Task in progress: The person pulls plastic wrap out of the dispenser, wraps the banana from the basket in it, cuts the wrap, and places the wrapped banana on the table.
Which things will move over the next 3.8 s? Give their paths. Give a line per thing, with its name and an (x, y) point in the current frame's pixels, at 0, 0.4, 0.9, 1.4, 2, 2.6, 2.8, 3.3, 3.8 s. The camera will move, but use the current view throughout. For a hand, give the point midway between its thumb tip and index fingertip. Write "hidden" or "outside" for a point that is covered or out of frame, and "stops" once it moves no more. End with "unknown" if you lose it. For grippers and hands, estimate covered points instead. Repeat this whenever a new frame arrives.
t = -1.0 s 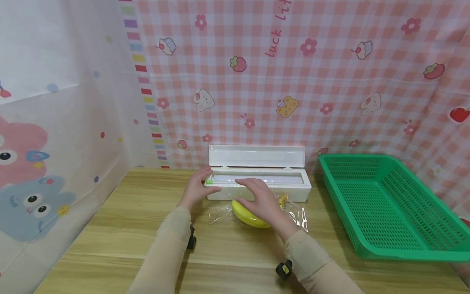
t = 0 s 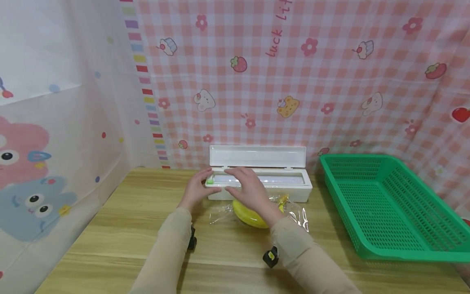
right hand: (224, 178) (220, 179) (217, 179) (212, 179) stops

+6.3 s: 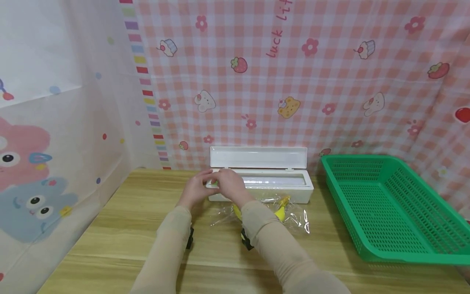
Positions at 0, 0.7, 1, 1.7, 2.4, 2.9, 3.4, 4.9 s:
right hand: (214, 182) (220, 182) (221, 182) (227, 182) (235, 182) (239, 182) (246, 182) (254, 183)

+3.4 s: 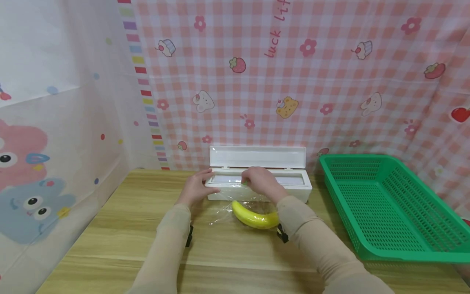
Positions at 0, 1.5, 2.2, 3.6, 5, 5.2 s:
right hand: (245, 182) (253, 183) (255, 183) (277, 183) (284, 183) (286, 183)

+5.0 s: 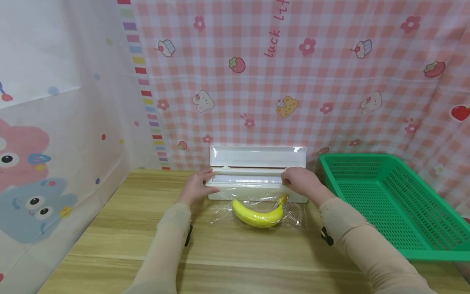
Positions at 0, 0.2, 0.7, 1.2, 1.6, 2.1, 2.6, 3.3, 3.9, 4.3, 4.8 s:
right hand: (284, 183) (286, 182) (294, 182) (298, 182) (298, 182) (299, 182) (297, 182) (299, 182) (303, 182) (303, 182) (297, 183)

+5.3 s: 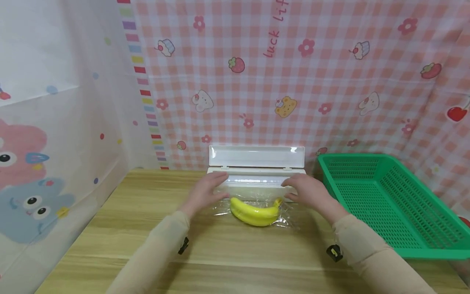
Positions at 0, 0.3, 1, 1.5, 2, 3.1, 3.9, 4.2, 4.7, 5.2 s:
yellow banana: (256, 216) (256, 216) (257, 215) (257, 216) (256, 220) (256, 225) stops
clear plastic wrap sheet: (256, 207) (256, 207) (257, 208) (257, 209) (256, 212) (256, 217) stops
left hand: (228, 184) (239, 193) (248, 206) (246, 206) (246, 209) (244, 213) (227, 194) (226, 194) stops
right hand: (281, 190) (275, 195) (266, 209) (264, 210) (264, 213) (267, 213) (278, 198) stops

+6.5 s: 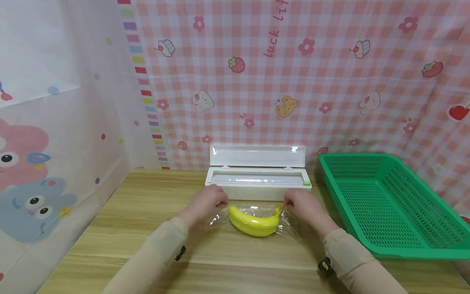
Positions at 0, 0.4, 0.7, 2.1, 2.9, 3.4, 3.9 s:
left hand: (225, 203) (224, 206) (224, 207) (211, 198) (241, 214) (241, 216) (240, 220)
right hand: (284, 203) (287, 205) (287, 205) (277, 204) (260, 218) (260, 220) (260, 224)

